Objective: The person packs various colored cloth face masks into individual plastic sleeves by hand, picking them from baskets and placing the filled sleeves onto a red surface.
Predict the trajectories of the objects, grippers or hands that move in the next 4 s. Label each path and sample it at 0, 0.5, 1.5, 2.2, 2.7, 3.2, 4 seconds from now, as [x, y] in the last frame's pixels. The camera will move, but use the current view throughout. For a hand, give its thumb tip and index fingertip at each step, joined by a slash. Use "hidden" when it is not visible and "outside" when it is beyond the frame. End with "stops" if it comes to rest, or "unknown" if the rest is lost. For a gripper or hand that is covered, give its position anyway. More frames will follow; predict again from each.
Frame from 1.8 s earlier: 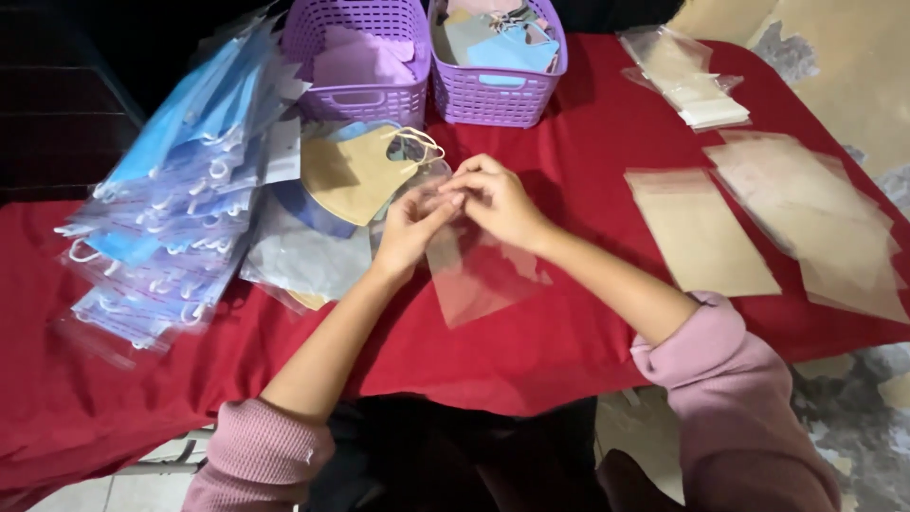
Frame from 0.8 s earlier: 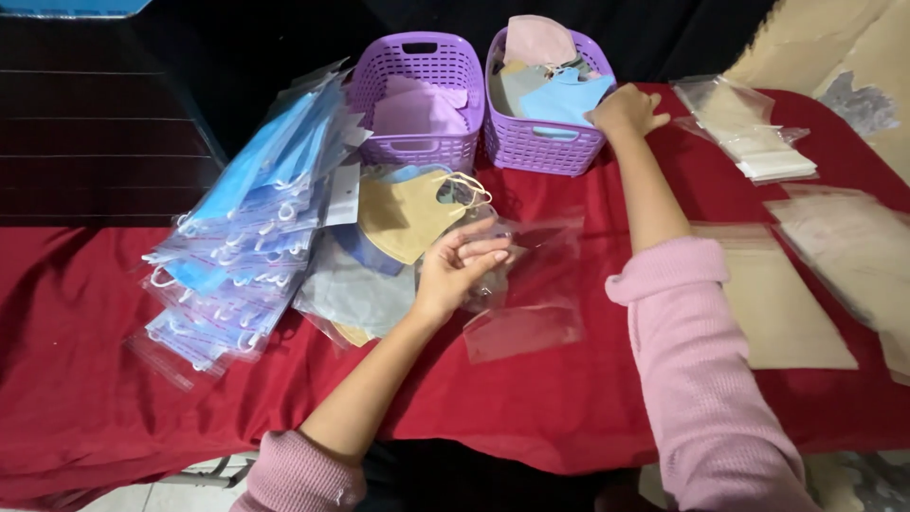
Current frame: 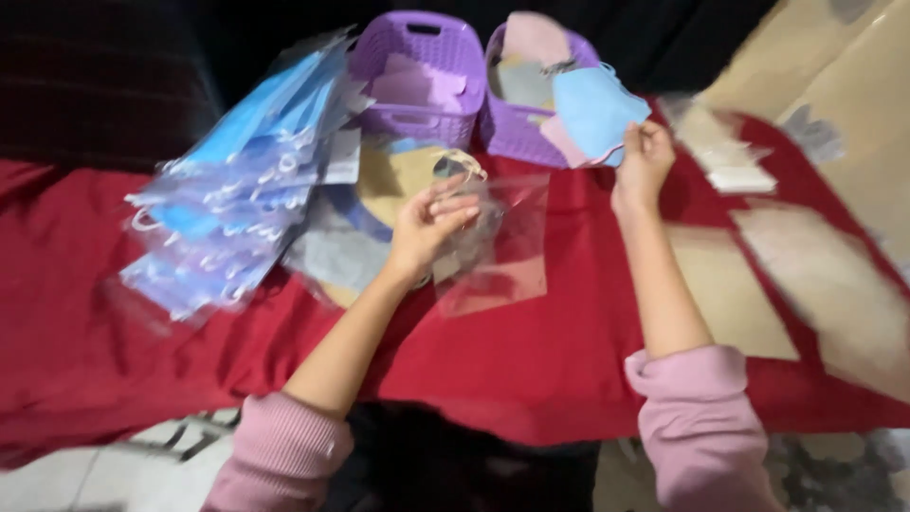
light blue cloth mask: [597, 111] [624, 0] [570, 23] [517, 124] [490, 137] [486, 162] [496, 187]
pink cloth mask: [564, 141] [588, 99] [586, 96] [610, 91] stops
left hand: [475, 212]/[460, 178] [469, 216]/[462, 183] [472, 220]/[467, 189] [470, 214]/[458, 182] [471, 217]/[453, 200] [473, 212]/[460, 188] [477, 212]/[470, 189]
right hand: [630, 124]/[633, 122] [654, 10]/[653, 3] [610, 33]/[615, 41] [542, 138]/[539, 132] [527, 148]/[537, 150] [529, 171]/[533, 169] [530, 179]/[522, 169]

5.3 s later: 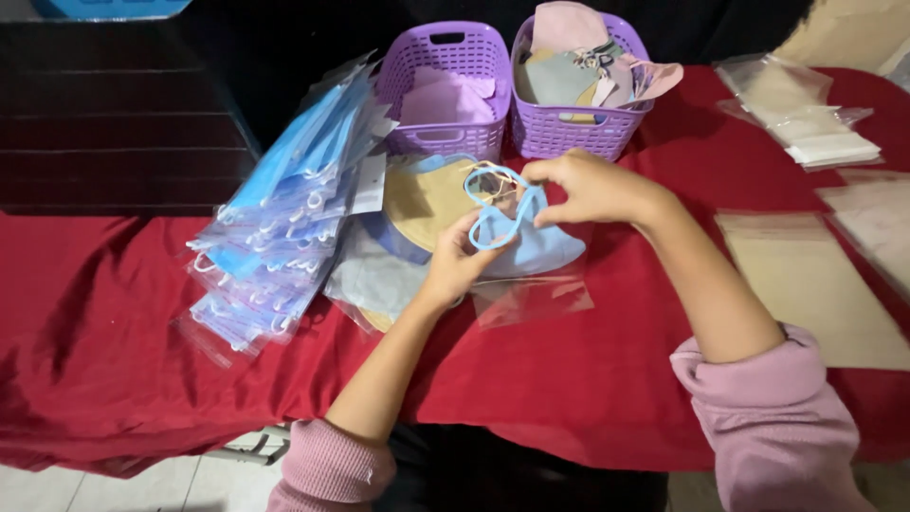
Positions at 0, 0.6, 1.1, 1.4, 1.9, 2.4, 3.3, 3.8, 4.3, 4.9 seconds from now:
clear plastic sleeve: [529, 270] [521, 254] [518, 241] [513, 238] [515, 239] [515, 237] [516, 238] [525, 192] [531, 214] [524, 215]
light blue cloth mask: [529, 242] [523, 227] [525, 215] [523, 212] [524, 214] [521, 214] [521, 220] [522, 180] [517, 206] [510, 206]
left hand: [519, 237]/[508, 203] [503, 238]/[487, 194] [506, 234]/[503, 211] [498, 221]/[496, 207] [496, 210]/[495, 197] [498, 213]/[496, 199] [506, 223]/[499, 201] [467, 193]/[432, 167] [491, 204]/[482, 188] [500, 211]/[490, 190]
right hand: [534, 226]/[522, 195] [519, 212]/[528, 197] [536, 210]/[534, 188] [535, 198]/[540, 170] [534, 209]/[536, 181] [531, 210]/[539, 177] [529, 215]/[536, 188] [552, 174]/[564, 161] [542, 207]/[548, 186] [525, 214]/[533, 184]

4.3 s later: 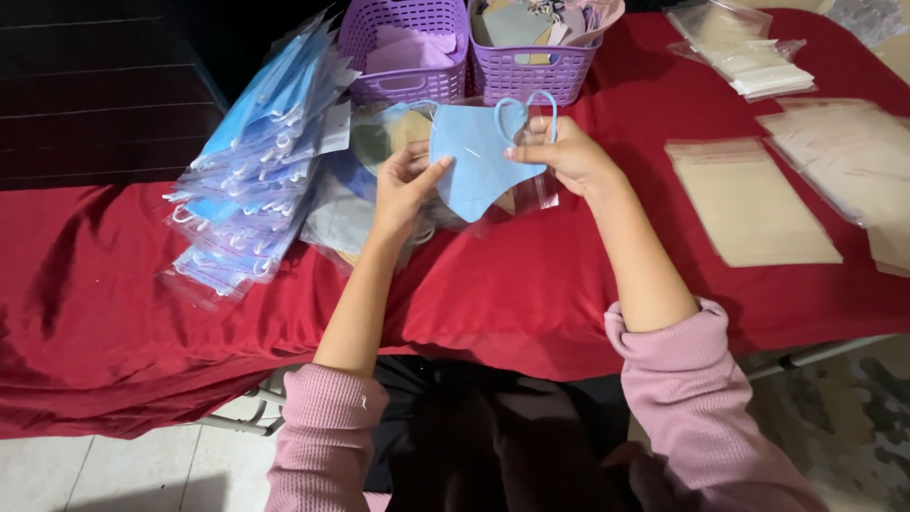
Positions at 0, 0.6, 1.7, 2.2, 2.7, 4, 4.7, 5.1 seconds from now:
clear plastic sleeve: [491, 164] [484, 165] [427, 148] [399, 157] [379, 161] stops
light blue cloth mask: [476, 156] [470, 157] [420, 142] [403, 152] [376, 158] stops
clear plastic sleeve: hidden hidden [750, 200] [760, 202] [511, 169] [471, 193] [469, 212] [472, 218]
pink cloth mask: [599, 13] [599, 13] [599, 13] [599, 13] [599, 13] [549, 44] [471, 125] [472, 143]
left hand: [451, 157]/[441, 142] [460, 163]/[449, 143] [411, 150]/[380, 117] [401, 144]/[388, 160] [443, 157]/[454, 158] [462, 171]/[465, 156] [470, 180]/[469, 157] [474, 187]/[475, 168]
right hand: [500, 155]/[505, 135] [484, 164]/[490, 134] [598, 97]/[590, 80] [708, 152]/[710, 145] [525, 118]/[525, 117] [570, 63]/[573, 40] [509, 142]/[508, 127] [512, 142]/[508, 128]

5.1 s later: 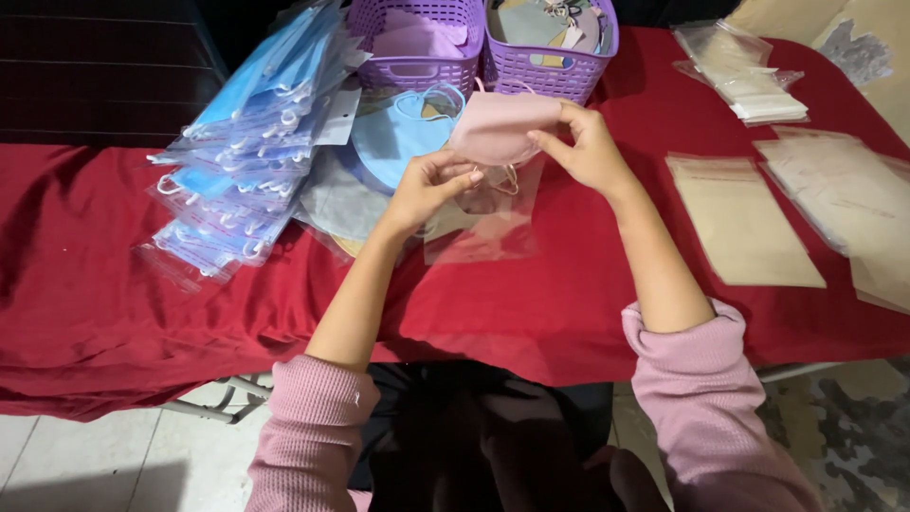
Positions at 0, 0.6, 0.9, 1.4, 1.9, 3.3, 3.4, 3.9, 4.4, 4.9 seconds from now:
clear plastic sleeve: [483, 206] [483, 206] [479, 217] [476, 206] [478, 197] [475, 203] [478, 204] [484, 178] [488, 139] [498, 147]
pink cloth mask: [500, 128] [493, 137] [489, 149] [483, 141] [481, 168] [477, 183] [481, 183] [497, 155] [486, 119] [491, 135]
left hand: [483, 177]/[485, 158] [475, 168]/[476, 174] [473, 174]/[469, 183] [467, 168]/[462, 176] [465, 171]/[458, 178] [470, 166]/[469, 166] [470, 171]/[469, 165] [464, 165]/[457, 140] [457, 154]/[436, 124] [459, 160]/[443, 126]
right hand: [526, 134]/[524, 120] [518, 140]/[519, 134] [512, 154]/[520, 146] [510, 148]/[530, 109] [503, 147]/[507, 115] [499, 186]/[496, 153] [498, 185]/[495, 159] [517, 174]/[520, 151] [496, 147]/[513, 128] [508, 156]/[517, 131]

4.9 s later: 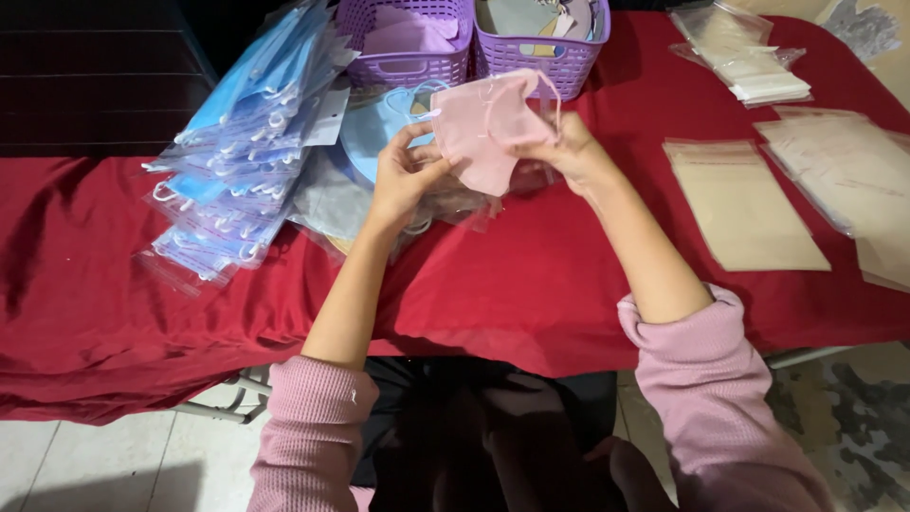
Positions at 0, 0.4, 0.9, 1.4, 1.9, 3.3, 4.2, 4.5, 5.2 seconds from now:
clear plastic sleeve: [493, 142] [494, 148] [491, 154] [488, 161] [483, 164] [369, 158] stops
pink cloth mask: [486, 131] [486, 138] [474, 144] [473, 153] [466, 154] [362, 156] stops
clear plastic sleeve: hidden hidden hidden hidden [742, 204] [503, 181] [466, 198] [463, 199] [473, 169]
left hand: [456, 158]/[438, 123] [456, 156]/[443, 128] [455, 158]/[440, 127] [454, 158]/[449, 133] [458, 157]/[450, 147] [460, 162]/[462, 154] [454, 185]/[440, 161] [457, 190]/[438, 157] [440, 174]/[419, 139]
right hand: [505, 151]/[513, 125] [501, 144]/[523, 118] [506, 140]/[519, 126] [504, 135]/[516, 122] [493, 151]/[510, 138] [511, 121]/[514, 118] [509, 49]/[557, 29] [518, 61]/[556, 39] [524, 61]/[558, 41]

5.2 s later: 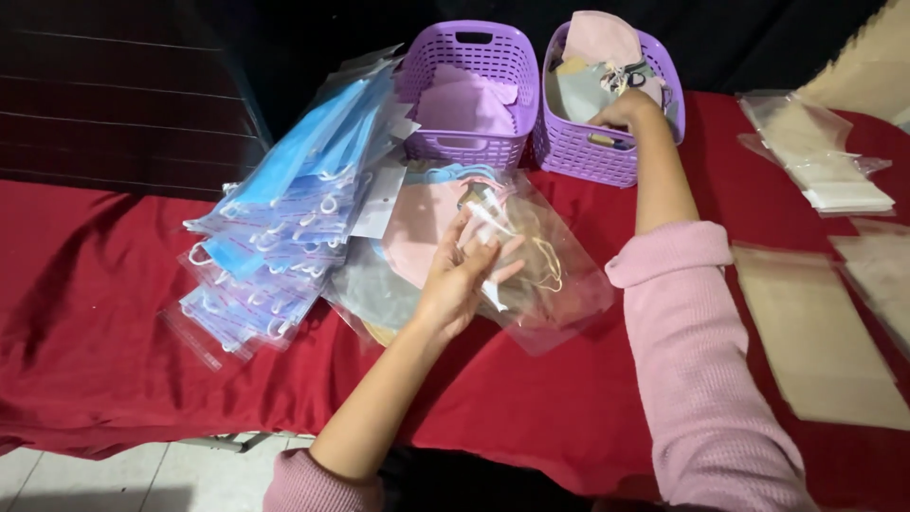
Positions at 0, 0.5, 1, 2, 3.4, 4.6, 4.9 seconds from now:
clear plastic sleeve: [540, 267] [554, 278] [523, 289] [544, 329] [531, 337] [531, 341] [533, 349]
gray cloth mask: [583, 94] [589, 131] [603, 108] [551, 229] [554, 201] [549, 248] [548, 252]
left hand: [494, 248]/[475, 206] [504, 248]/[493, 219] [504, 249]/[493, 220] [522, 270]/[516, 218] [522, 269]/[511, 215] [524, 273]/[512, 222] [522, 260]/[514, 211]
right hand: [584, 129]/[620, 112] [606, 169]/[609, 169] [644, 102]/[664, 77] [583, 197]/[589, 202] [592, 187]/[598, 178] [578, 231]/[579, 218] [575, 240]/[582, 226]

